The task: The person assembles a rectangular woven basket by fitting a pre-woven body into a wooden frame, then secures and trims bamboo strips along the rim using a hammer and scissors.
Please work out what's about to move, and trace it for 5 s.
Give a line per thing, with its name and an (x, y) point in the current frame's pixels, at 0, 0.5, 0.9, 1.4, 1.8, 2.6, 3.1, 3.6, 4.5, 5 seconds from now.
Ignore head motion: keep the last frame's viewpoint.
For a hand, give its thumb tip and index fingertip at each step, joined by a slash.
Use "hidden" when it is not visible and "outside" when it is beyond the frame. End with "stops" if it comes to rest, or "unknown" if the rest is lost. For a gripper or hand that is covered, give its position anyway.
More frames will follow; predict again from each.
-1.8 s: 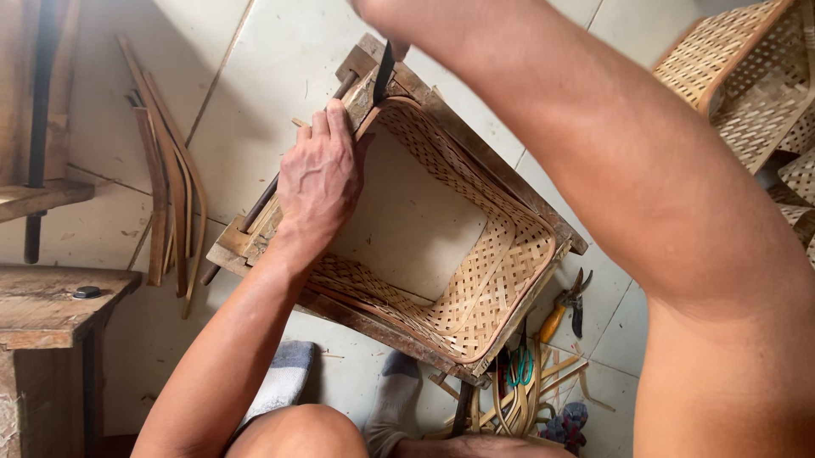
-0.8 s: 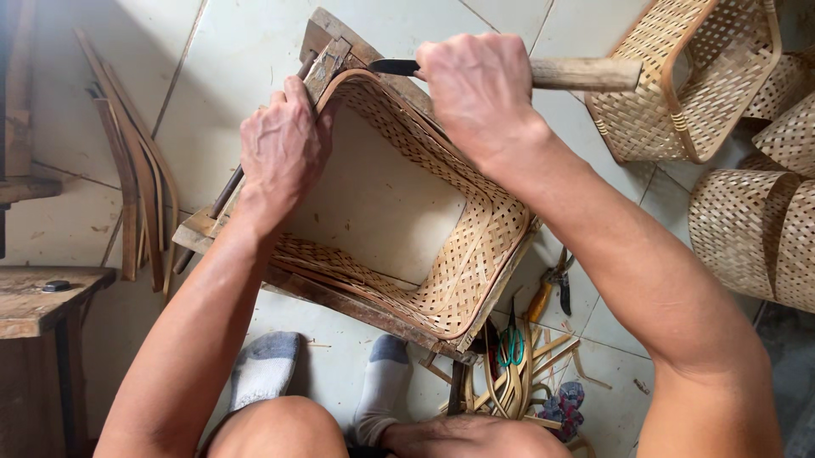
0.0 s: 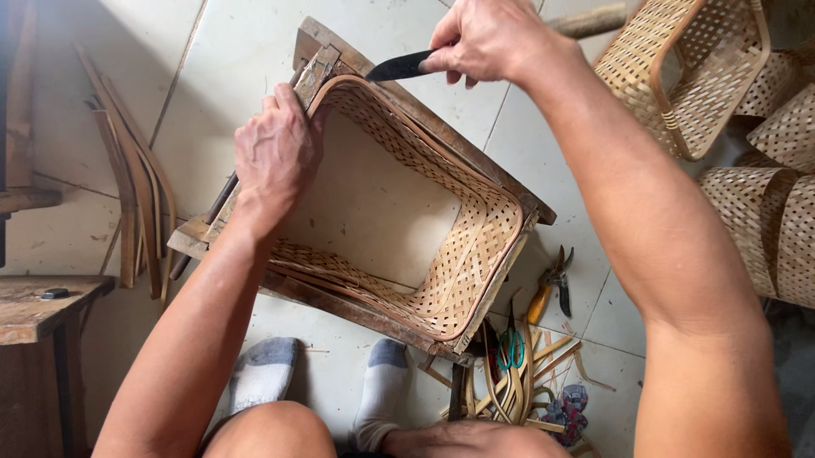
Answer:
wooden frame with woven basket body: (367, 197) (367, 199) (360, 192) (362, 191) (338, 172) (377, 111) (356, 149) (361, 169) (358, 194) (368, 194)
knife with wooden handle: (503, 42) (573, 288) (516, 384) (500, 378) (500, 378) hidden hidden hidden hidden hidden
left hand: (322, 108)/(287, 118) (315, 147)/(252, 92) (256, 169)/(216, 159) (246, 189)/(209, 185) (247, 230)/(205, 216) (315, 226)/(279, 219) (275, 66)/(224, 21) (241, 174)/(190, 168) (367, 128)/(331, 100) (345, 121)/(337, 62)
right hand: (424, 60)/(432, 58) (573, 268)/(574, 276) (516, 371)/(518, 374) (411, 384)/(399, 358) (432, 289)/(441, 310) (501, 74)/(485, 66) (509, 219)/(500, 208) (470, 255)/(485, 238) (407, 136)/(419, 104) (399, 142)/(415, 95)

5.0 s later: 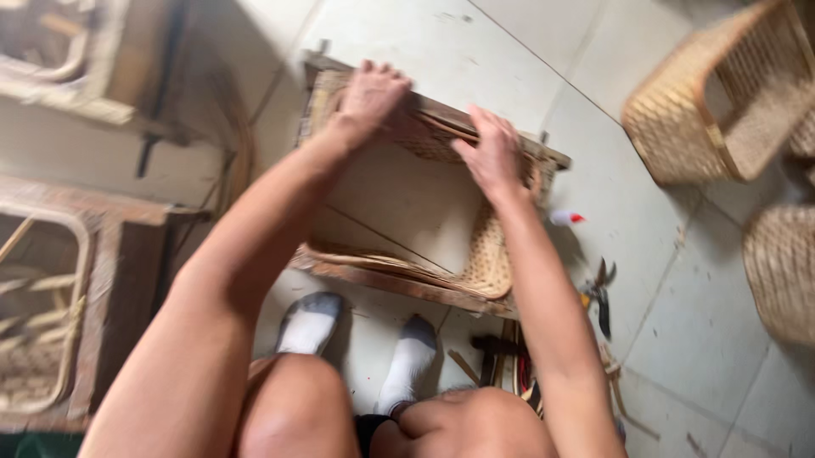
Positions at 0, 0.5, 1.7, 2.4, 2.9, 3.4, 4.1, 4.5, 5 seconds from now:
wooden frame with woven basket body: (420, 191) (419, 191) (406, 187) (406, 187) (412, 187) (404, 184) (397, 189) (406, 192) (404, 189)
left hand: (411, 121)/(413, 71) (127, 377)/(109, 364) (332, 279)/(333, 239) (330, 159)/(283, 122) (347, 170)/(322, 120) (372, 294)/(383, 265) (374, 300)/(385, 263) (377, 299)/(384, 265) (306, 216)/(275, 165)
right hand: (455, 144)/(475, 104) (478, 200)/(506, 157) (507, 273)/(534, 244) (403, 305)/(426, 265) (405, 305)/(412, 272) (405, 304)/(412, 274) (493, 241)/(520, 243) (499, 246)/(512, 248) (501, 242)/(521, 235)

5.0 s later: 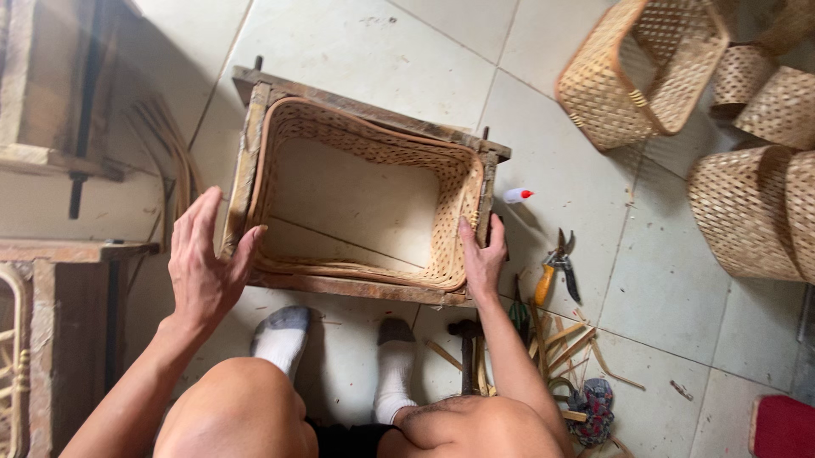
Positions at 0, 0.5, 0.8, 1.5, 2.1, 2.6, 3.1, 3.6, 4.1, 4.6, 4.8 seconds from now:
wooden frame with woven basket body: (363, 191) (367, 195) (361, 198) (366, 206) (376, 211) (379, 183) stops
thin bamboo rim hoop: hidden hidden hidden (398, 33) outside (413, 58) (396, 151) (426, 170) (389, 174) stops
left hand: (259, 234)/(215, 189) (263, 212)/(224, 176) (256, 213)/(232, 183) (270, 214)/(246, 172) (274, 222)/(251, 171) (363, 170)/(381, 120) (273, 149)/(286, 165) (330, 226)/(332, 184) (298, 291)/(297, 249) (292, 291)/(293, 260) (295, 292)/(289, 265)
right hand: (462, 221)/(482, 211) (461, 226)/(481, 214) (467, 227)/(491, 215) (475, 109)/(475, 93) (436, 57)/(444, 63) (392, 181)/(396, 158) (584, 191)/(681, 155) (543, 189)/(530, 195) (507, 179)/(507, 192) (498, 171)/(504, 187) (500, 183)/(500, 196)

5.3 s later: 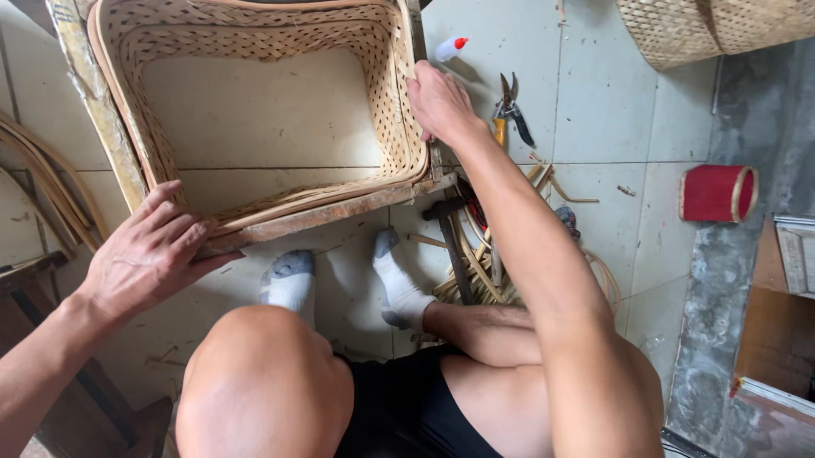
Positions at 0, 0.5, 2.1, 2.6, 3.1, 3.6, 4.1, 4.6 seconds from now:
wooden frame with woven basket body: (261, 108) (261, 108) (261, 108) (261, 108) (261, 108) (261, 108) (294, 114) (290, 114)
thin bamboo rim hoop: (265, 95) (258, 94) (296, 86) (297, 86) (299, 93) (301, 100) (301, 109) (298, 110)
left hand: (229, 254)/(206, 227) (211, 259)/(192, 232) (142, 132)/(95, 56) (142, 129)/(98, 57) (146, 97)/(42, 15) (134, 49)/outside (143, 78)/(49, 2) (282, 24)/(292, 22)
right hand: (412, 81)/(418, 98) (404, 90)/(413, 102) (217, 17)/(241, 11) unknown

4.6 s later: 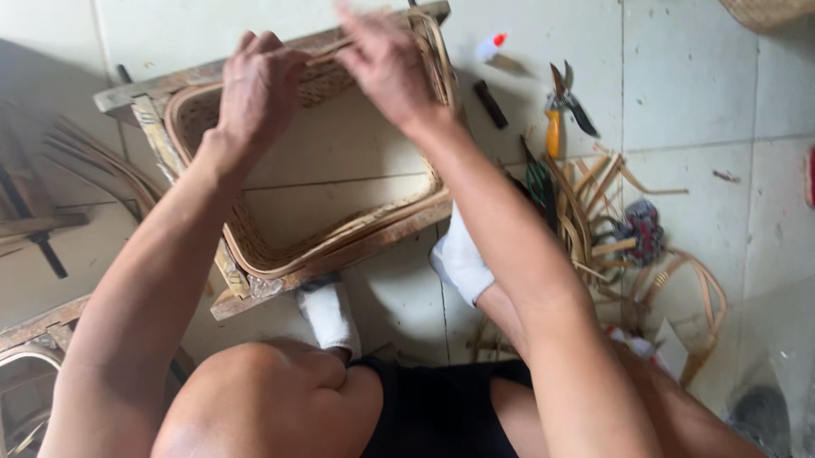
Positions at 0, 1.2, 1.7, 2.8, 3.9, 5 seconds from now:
wooden frame with woven basket body: (312, 146) (297, 159) (289, 161) (290, 153) (300, 163) (300, 150)
thin bamboo rim hoop: (321, 140) (305, 160) (297, 163) (299, 154) (302, 170) (303, 151)
left hand: (300, 63)/(309, 59) (313, 97)/(307, 94) (309, 104)/(306, 101) (306, 88)/(300, 89) (314, 89)/(305, 89) (338, 241)/(337, 220)
right hand: (350, 56)/(356, 21) (427, 70)/(432, 77) (426, 79)/(438, 85) (432, 83)/(438, 99) (398, 62)/(412, 50) (446, 207)/(444, 197)

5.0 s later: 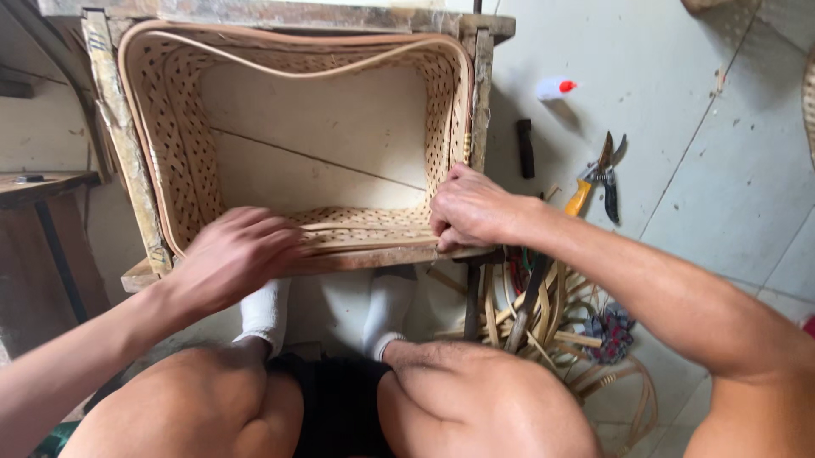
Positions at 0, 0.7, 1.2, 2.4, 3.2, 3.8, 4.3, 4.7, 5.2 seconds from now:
wooden frame with woven basket body: (299, 140) (244, 155) (319, 149) (278, 149) (286, 140) (233, 156) stops
knife with wooden handle: (527, 308) (527, 308) (541, 318) (404, 283) (418, 291) hidden hidden hidden hidden
thin bamboo rim hoop: (302, 144) (252, 146) (306, 139) (305, 139) (315, 132) (299, 144) (305, 131) (299, 147) (300, 145)
left hand: (309, 260)/(316, 235) (270, 266)/(269, 241) (290, 252)/(291, 235) (304, 279)/(302, 218) (312, 269)/(303, 236) (190, 221)/(155, 183) (162, 114)/(88, 45) (124, 100)/(85, 44) (136, 96)/(91, 47)
right hand: (444, 257)/(447, 243) (520, 206)/(526, 186) (530, 287)/(547, 273) (412, 279)/(377, 258) (424, 296)/(401, 265) (561, 280)/(577, 262) (517, 247)/(523, 238) (207, 78)/(223, 56) (211, 70)/(225, 63)

